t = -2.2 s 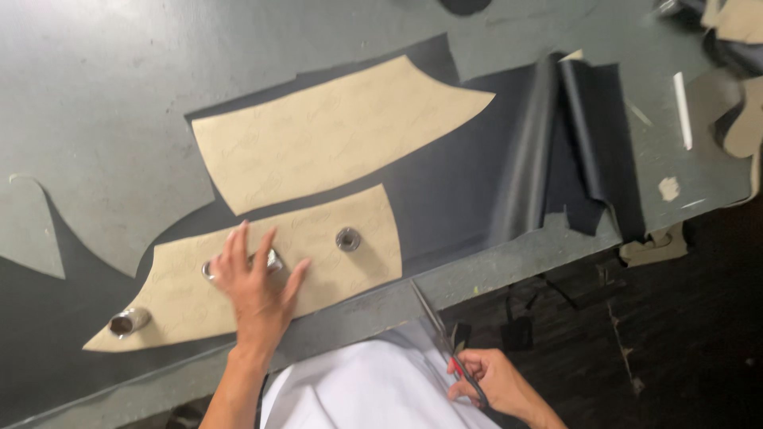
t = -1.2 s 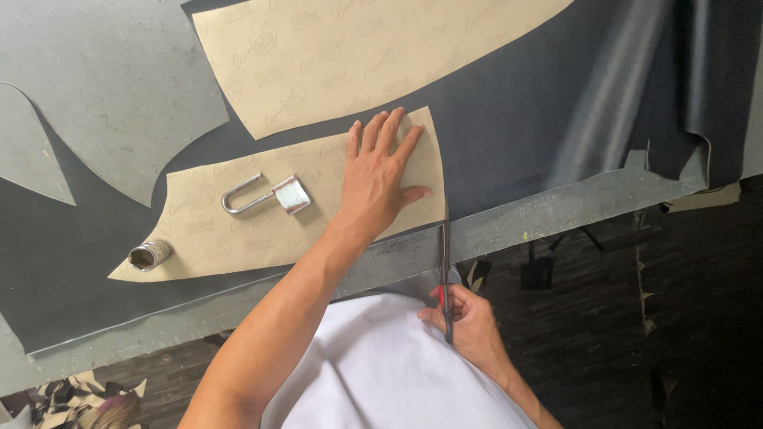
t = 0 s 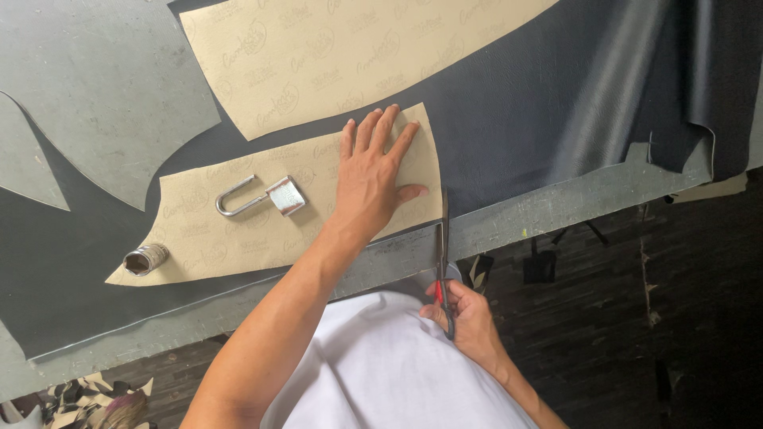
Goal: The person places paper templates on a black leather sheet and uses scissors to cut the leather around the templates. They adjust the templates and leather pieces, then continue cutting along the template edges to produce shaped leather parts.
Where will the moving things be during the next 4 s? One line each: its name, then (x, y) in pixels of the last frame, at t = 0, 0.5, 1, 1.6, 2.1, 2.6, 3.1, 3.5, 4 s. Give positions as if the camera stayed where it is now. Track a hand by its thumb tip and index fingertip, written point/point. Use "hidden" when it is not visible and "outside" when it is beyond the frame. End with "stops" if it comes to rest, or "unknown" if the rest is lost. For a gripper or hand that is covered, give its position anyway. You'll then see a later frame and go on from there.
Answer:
scissors with red and black handles: (445, 268) (445, 267) (451, 250) (455, 229) (458, 215) (458, 194) (461, 178) (516, 197) (500, 190)
left hand: (423, 198)/(415, 124) (423, 198)/(416, 124) (420, 175)/(414, 123) (417, 168)/(414, 123) (419, 169)/(415, 123) (419, 166)/(414, 123) (403, 154)/(382, 115) (415, 240)/(429, 235) (434, 215)/(444, 213)
right hand: (420, 313)/(426, 297) (419, 311)/(428, 298) (426, 291)/(436, 281) (434, 270)/(445, 262) (436, 253)/(448, 245) (439, 237)/(451, 229) (461, 224)/(465, 221) (562, 227)/(549, 215) (559, 220)/(543, 197)

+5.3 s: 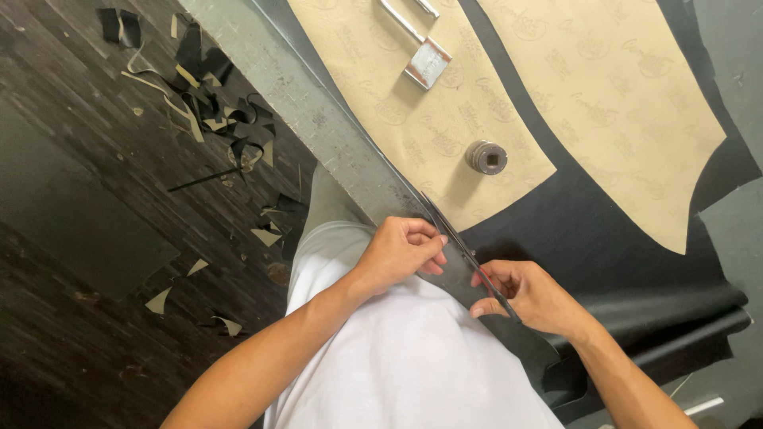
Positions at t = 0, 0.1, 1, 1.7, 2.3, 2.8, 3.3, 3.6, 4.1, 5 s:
scissors with red and black handles: (472, 259) (473, 261) (440, 220) (404, 179) (378, 143) (354, 109) (335, 79) (321, 51) (301, 43) (314, 44)
black leather edge strip: (429, 219) (430, 223) (405, 210) (387, 192) (377, 172) (368, 149) (359, 132) (350, 115) (338, 119) (241, 6)
left hand: (445, 239)/(444, 246) (443, 242)/(442, 250) (420, 256)/(419, 261) (394, 262)/(392, 258) (382, 253)/(379, 250) (386, 240)/(384, 235) (397, 233)/(410, 208) (406, 216)/(416, 197) (406, 208)/(416, 202) outside
right hand: (471, 313)/(479, 294) (471, 314)/(479, 295) (437, 272)/(447, 256) (395, 233)/(407, 218) (366, 196)/(382, 187) (340, 167)/(359, 160) (316, 133)/(337, 132) (297, 108)/(323, 108) (270, 91)/(299, 94) (288, 101)/(315, 102)

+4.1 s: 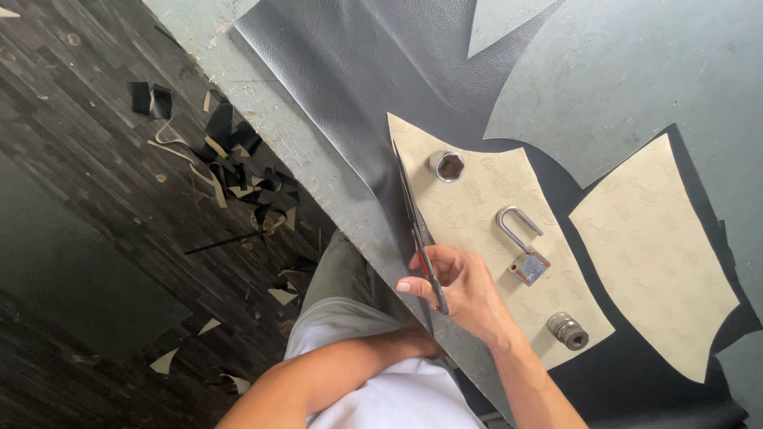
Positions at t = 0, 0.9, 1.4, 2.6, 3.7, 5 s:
scissors with red and black handles: (418, 238) (429, 239) (421, 232) (537, 309) (597, 377) (604, 346)
black leather edge strip: (403, 244) (388, 236) stops
left hand: (474, 339)/(478, 328) (379, 159)/(393, 130) (374, 156)/(399, 124) (405, 194)/(415, 153) (544, 345)/(573, 311) (550, 353)/(566, 311)
right hand: (399, 287)/(411, 275) (412, 294)/(424, 281) (402, 282)/(414, 271) (507, 349)/(511, 330) (601, 422)/(587, 401) (606, 395)/(606, 373)

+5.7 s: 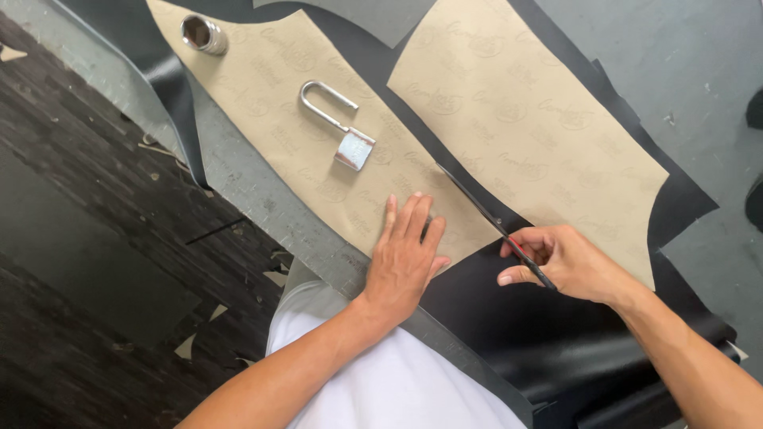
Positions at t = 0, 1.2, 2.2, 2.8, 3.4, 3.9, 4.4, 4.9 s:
scissors with red and black handles: (503, 232) (468, 190) (432, 149) (419, 132) (407, 123) (403, 113) (409, 119) (463, 58)
shiny hex socket: (204, 35) (204, 35) (204, 35) (204, 35) (204, 35) (204, 35) (204, 35) (222, 65)
left hand: (449, 262)/(441, 219) (395, 145)/(377, 95) (388, 139)/(358, 103) (336, 82)/(320, 42) (330, 92)/(318, 45) (330, 96)/(318, 49) (256, 79)/(201, 33) (274, 74)/(222, 45)
right hand: (497, 281)/(509, 266) (463, 246)/(473, 226) (427, 204)/(453, 192) (408, 186)/(429, 171) (390, 171)/(410, 161) (388, 162)/(414, 154) (400, 167)/(425, 159) (502, 87)/(499, 73)

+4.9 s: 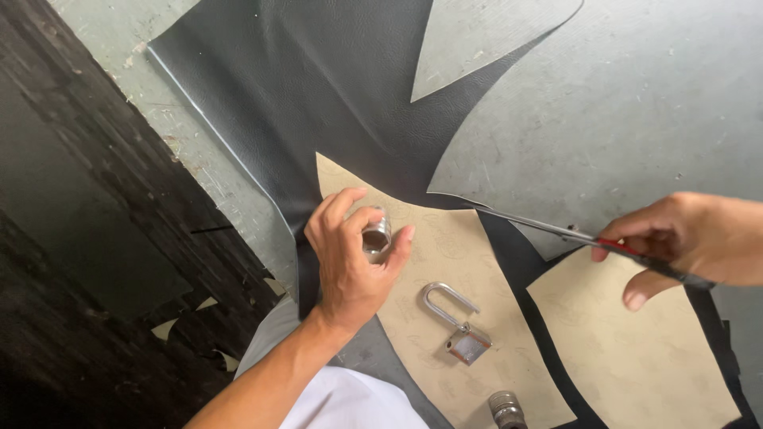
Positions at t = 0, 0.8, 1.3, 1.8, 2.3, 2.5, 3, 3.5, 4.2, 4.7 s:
scissors with red and black handles: (584, 238) (575, 219) (561, 229) (541, 235) (523, 239) (518, 241) (490, 242) (469, 245) (443, 237) (431, 229)
left hand: (411, 231)/(377, 207) (410, 235)/(377, 220) (409, 233)/(381, 210) (404, 228)/(383, 210) (397, 226)/(380, 218) (396, 224)/(378, 218) (393, 222)/(377, 216) stops
right hand: (627, 304)/(613, 265) (636, 270)/(609, 234) (613, 287)/(595, 251) (583, 300)/(576, 267) (556, 303)/(558, 273) (542, 304)/(540, 273) (492, 307)/(514, 283) (467, 308)/(489, 281) (439, 303)/(465, 268) (432, 300)/(459, 269)

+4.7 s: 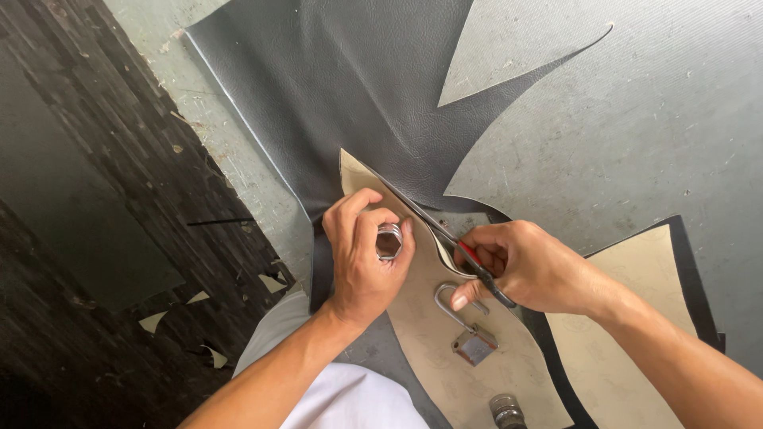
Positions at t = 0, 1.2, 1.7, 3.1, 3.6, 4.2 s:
scissors with red and black handles: (447, 236) (434, 218) (527, 243) outside outside outside
open silver padlock: (469, 329) (469, 329) (469, 329) (469, 329) (511, 365) (651, 366)
shiny hex socket: (387, 242) (389, 240) (389, 230) (630, 317) stops
dark steel socket with square hole: (507, 412) (507, 412) (507, 412) outside stops
left hand: (409, 223)/(393, 216) (409, 222)/(394, 216) (417, 220)/(396, 199) (515, 335)/(553, 303) (484, 351)/(524, 334) (587, 383)/(618, 368)
right hand: (446, 305)/(472, 276) (434, 283)/(459, 256) (499, 310)/(531, 261) outside outside outside

